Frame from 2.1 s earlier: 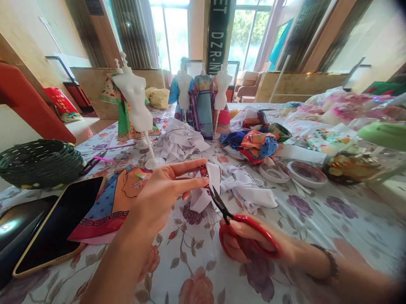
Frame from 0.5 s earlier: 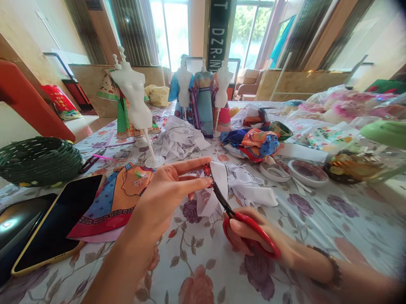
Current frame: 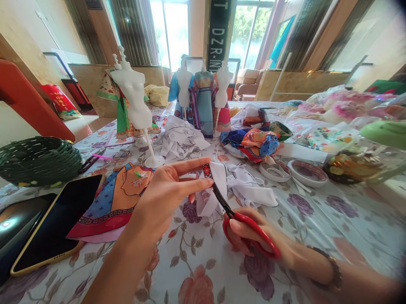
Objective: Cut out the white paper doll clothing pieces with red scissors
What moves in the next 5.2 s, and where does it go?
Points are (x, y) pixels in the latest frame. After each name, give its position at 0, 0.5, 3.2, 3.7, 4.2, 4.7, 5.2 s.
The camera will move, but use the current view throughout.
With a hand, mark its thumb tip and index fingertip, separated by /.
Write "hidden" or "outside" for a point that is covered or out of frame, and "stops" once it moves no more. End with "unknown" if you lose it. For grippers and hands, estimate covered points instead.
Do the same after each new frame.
right hand: (227, 219)/(245, 248) (226, 219)/(244, 247) (234, 220)/(247, 248) (236, 221)/(249, 249) (234, 221)/(247, 250) stops

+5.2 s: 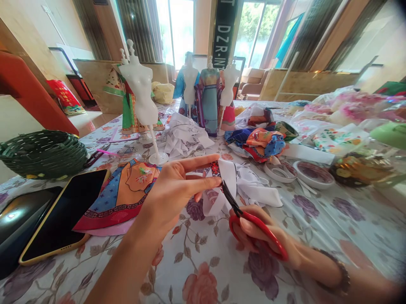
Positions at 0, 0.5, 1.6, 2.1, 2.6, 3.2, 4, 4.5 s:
right hand: (239, 218)/(253, 242) (240, 220)/(251, 241) (240, 221)/(253, 239) (238, 217)/(246, 235) unknown

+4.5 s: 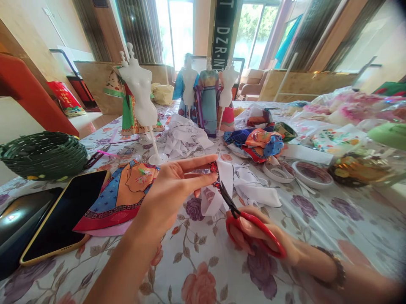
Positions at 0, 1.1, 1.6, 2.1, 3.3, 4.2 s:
left hand: (223, 175)/(221, 157) (225, 180)/(224, 159) (226, 179)/(225, 159) (226, 179)/(224, 158) (228, 180)/(225, 159) (228, 181)/(225, 158)
right hand: (237, 220)/(249, 253) (235, 220)/(254, 251) (240, 218)/(256, 249) (237, 219)/(254, 251) (241, 217)/(255, 249) (238, 211)/(269, 247)

